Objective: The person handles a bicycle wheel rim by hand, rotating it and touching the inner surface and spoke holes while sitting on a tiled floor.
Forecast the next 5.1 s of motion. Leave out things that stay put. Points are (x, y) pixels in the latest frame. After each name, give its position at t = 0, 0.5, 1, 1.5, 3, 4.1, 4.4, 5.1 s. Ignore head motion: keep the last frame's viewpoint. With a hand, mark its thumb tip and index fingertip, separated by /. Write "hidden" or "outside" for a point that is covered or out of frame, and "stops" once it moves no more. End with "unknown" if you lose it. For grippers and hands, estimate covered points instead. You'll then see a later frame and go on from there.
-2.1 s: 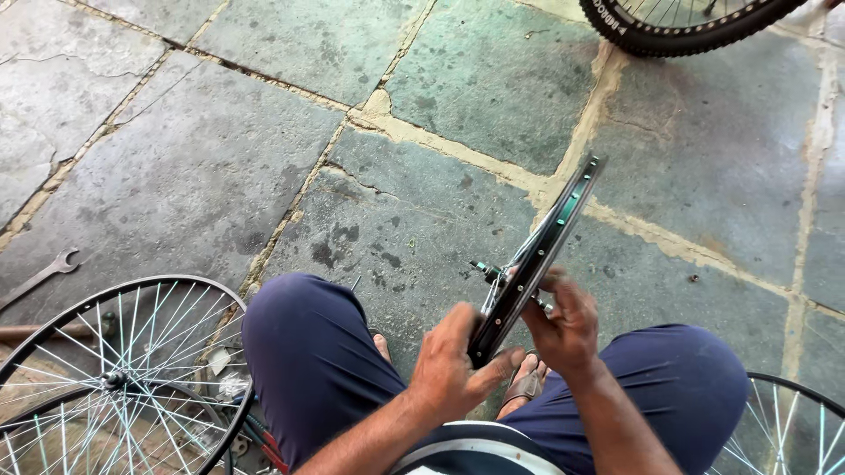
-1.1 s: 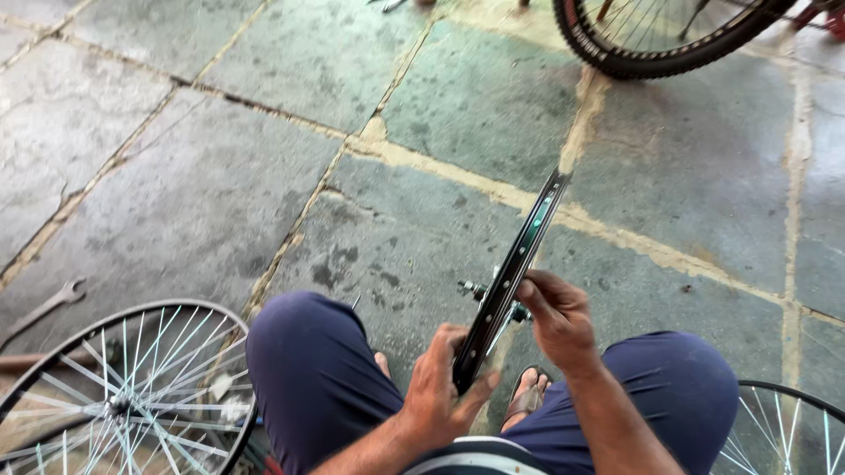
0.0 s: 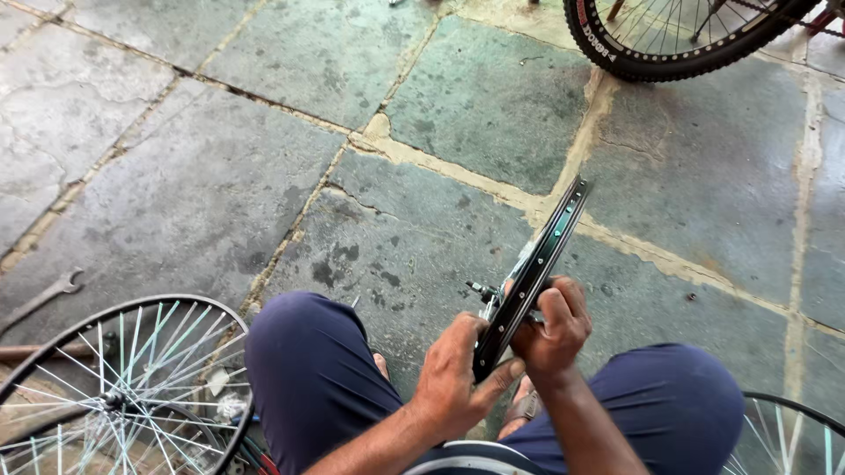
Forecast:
black spoked bicycle wheel: (527, 281) (528, 279) (532, 284) (528, 289) (537, 289) (540, 287) stops
left hand: (520, 366)/(489, 337) (519, 359)/(488, 343) (525, 367)/(490, 349) (523, 371)/(488, 353) (530, 370)/(498, 354) (532, 371)/(495, 357) (538, 372)/(507, 351) (537, 369)/(505, 353)
right hand: (512, 299)/(531, 309) (509, 300)/(514, 284) (496, 291)/(494, 277) (510, 301)/(528, 309) (532, 321)/(517, 300) (524, 311)/(531, 304) (553, 310)/(533, 288) (550, 306)/(535, 289)

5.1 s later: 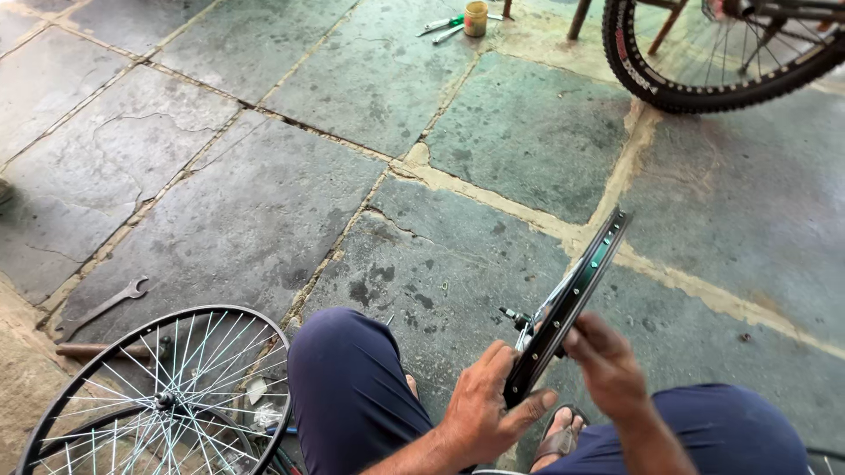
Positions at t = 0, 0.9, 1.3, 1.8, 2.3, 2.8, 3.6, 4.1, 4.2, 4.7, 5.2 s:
black spoked bicycle wheel: (562, 311) (554, 306) (554, 306) (555, 303) (546, 302) (558, 313) (560, 314) (557, 314) (556, 316) (557, 316) (549, 317)
left hand: (553, 398)/(521, 379) (542, 394)/(513, 374) (546, 399)/(517, 372) (544, 399)/(517, 368) (535, 391)/(507, 371) (547, 400)/(518, 383) (549, 402)/(523, 383) (548, 406)/(518, 389) (548, 405)/(520, 382) (547, 406)/(517, 385) (539, 407)/(508, 387)
right hand: (569, 333)/(553, 315) (551, 346)/(534, 302) (545, 351)/(532, 317) (551, 337)/(541, 321) (552, 336)/(543, 316) (540, 349)/(539, 325) (544, 349)/(548, 325) (568, 338)/(551, 318) (561, 345)/(544, 318) (544, 343)/(550, 331) (519, 336)/(544, 327)

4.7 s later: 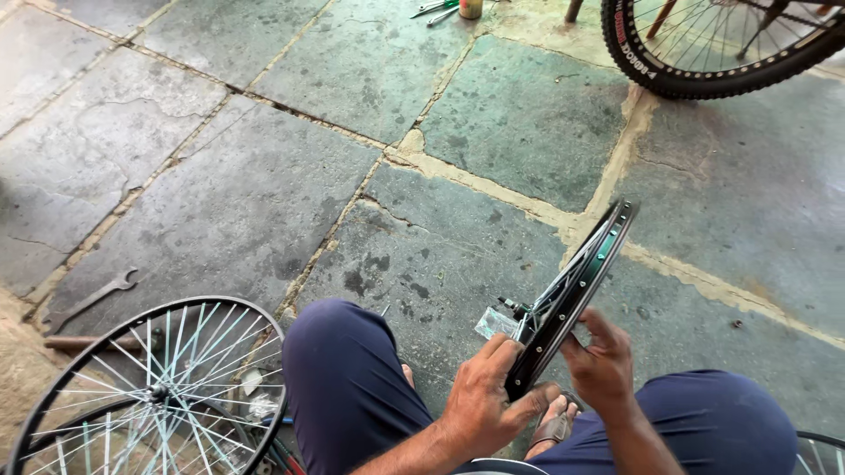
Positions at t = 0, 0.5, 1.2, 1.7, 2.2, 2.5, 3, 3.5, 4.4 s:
left hand: (556, 391)/(524, 370) (548, 392)/(516, 373) (548, 396)/(515, 374) (556, 363)/(521, 297) (540, 392)/(525, 351) (538, 392)/(518, 355) (545, 390)/(521, 360) (548, 388)/(518, 363) (551, 396)/(527, 357)
right hand: (550, 328)/(556, 316) (527, 321)/(553, 312) (545, 342)/(543, 313) (570, 327)/(564, 309) (577, 327)/(576, 313) (577, 303)/(554, 283) (555, 331)/(577, 301) (565, 328)/(548, 294) (573, 340)/(552, 321)

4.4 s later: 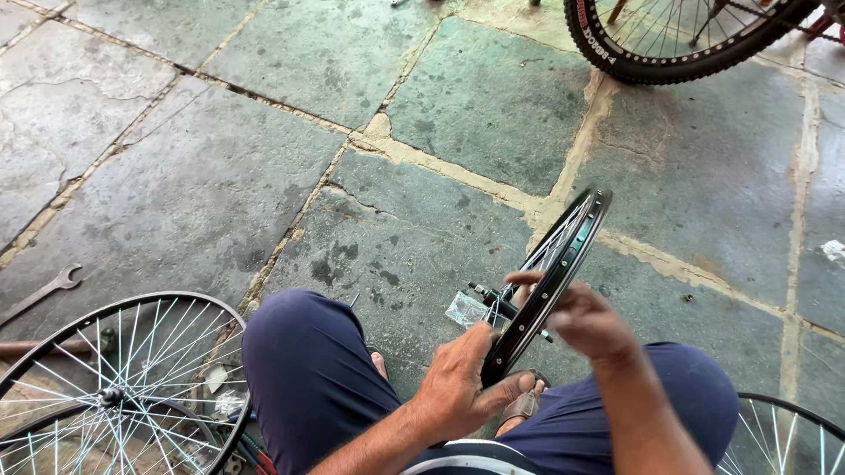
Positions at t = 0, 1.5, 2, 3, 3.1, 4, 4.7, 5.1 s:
left hand: (532, 383)/(508, 346) (525, 377)/(498, 291) (506, 389)/(502, 338) (523, 382)/(511, 333) (518, 381)/(509, 331) (516, 380)/(507, 332) (519, 382)/(509, 330) (518, 387)/(507, 338)
right hand: (553, 327)/(532, 310) (544, 327)/(548, 309) (559, 294)/(538, 277) (555, 305)/(551, 285) (556, 302)/(559, 282) (541, 297)/(522, 271) (538, 299)/(531, 283) (521, 305)/(520, 285)

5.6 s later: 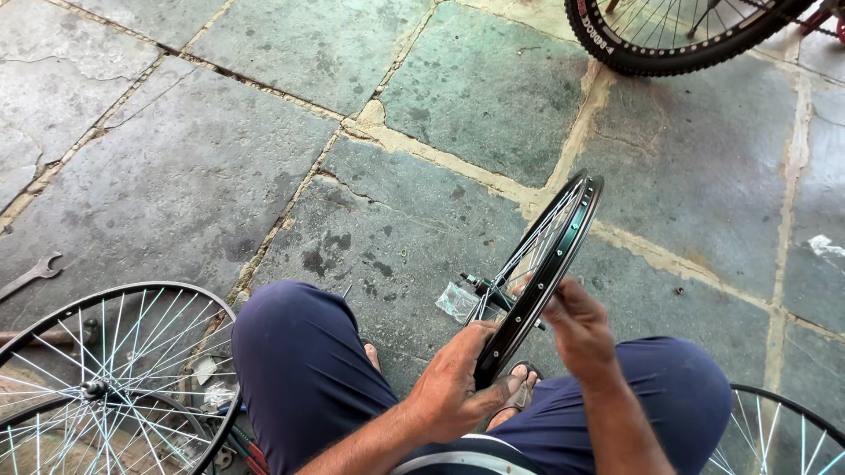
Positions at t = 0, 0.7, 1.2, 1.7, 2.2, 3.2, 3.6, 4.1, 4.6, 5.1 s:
small metal spoke key: hidden hidden hidden hidden (579, 253) hidden hidden hidden hidden (549, 241)
left hand: (523, 379)/(509, 330) (522, 382)/(506, 335) (519, 386)/(506, 337) (523, 379)/(509, 340) (494, 373)/(494, 304) (518, 364)/(487, 277) (517, 365)/(484, 277) (516, 367)/(484, 280) (516, 370)/(483, 287) (499, 376)/(504, 305)
right hand: (544, 298)/(533, 281) (507, 288)/(542, 293) (543, 317)/(522, 281) (505, 287)/(546, 293) (594, 262)/(594, 254) (524, 286)/(534, 289) (522, 305)/(518, 268) (543, 294)/(527, 279) (507, 290)/(534, 290) (581, 262)/(572, 251)

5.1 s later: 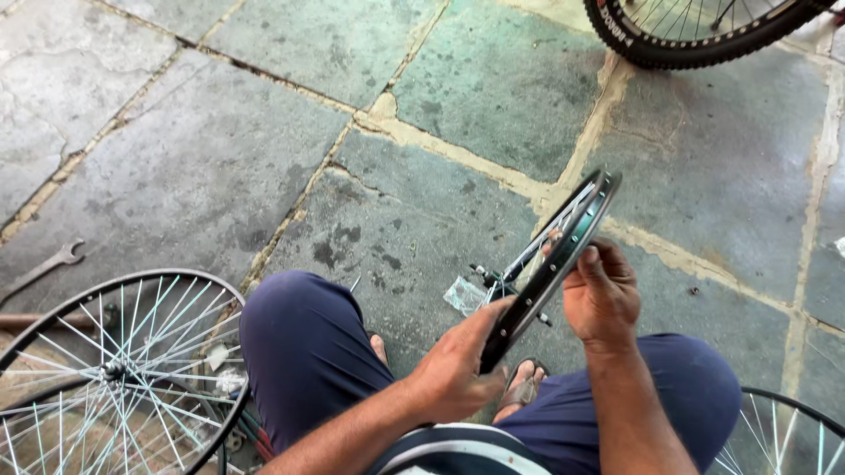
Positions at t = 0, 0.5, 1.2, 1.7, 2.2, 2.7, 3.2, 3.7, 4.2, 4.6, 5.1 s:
black spoked bicycle wheel: (541, 270) (538, 263) (537, 263) (531, 266) (530, 257) (527, 259) (531, 259) (531, 259) (533, 260) (534, 262) (533, 273)
small metal spoke key: (554, 236) hidden hidden hidden hidden hidden hidden hidden hidden hidden (535, 252)
left hand: (501, 371)/(507, 300) (517, 361)/(513, 277) (528, 368)/(492, 277) (525, 371)/(485, 280) (518, 365)/(482, 279) (516, 364)/(481, 277) (525, 365)/(487, 279) (526, 368)/(485, 279) (525, 368)/(487, 279) (524, 368)/(484, 279) (490, 381)/(494, 317)
right hand: (587, 257)/(578, 246) (544, 306)/(541, 292) (520, 273)/(556, 291) (515, 292)/(514, 271) (542, 284)/(522, 264) (521, 282)/(535, 281) (511, 285)/(523, 269) (539, 304)/(519, 264) (521, 292)/(529, 282) (518, 303)/(514, 275) (571, 266)/(561, 253)

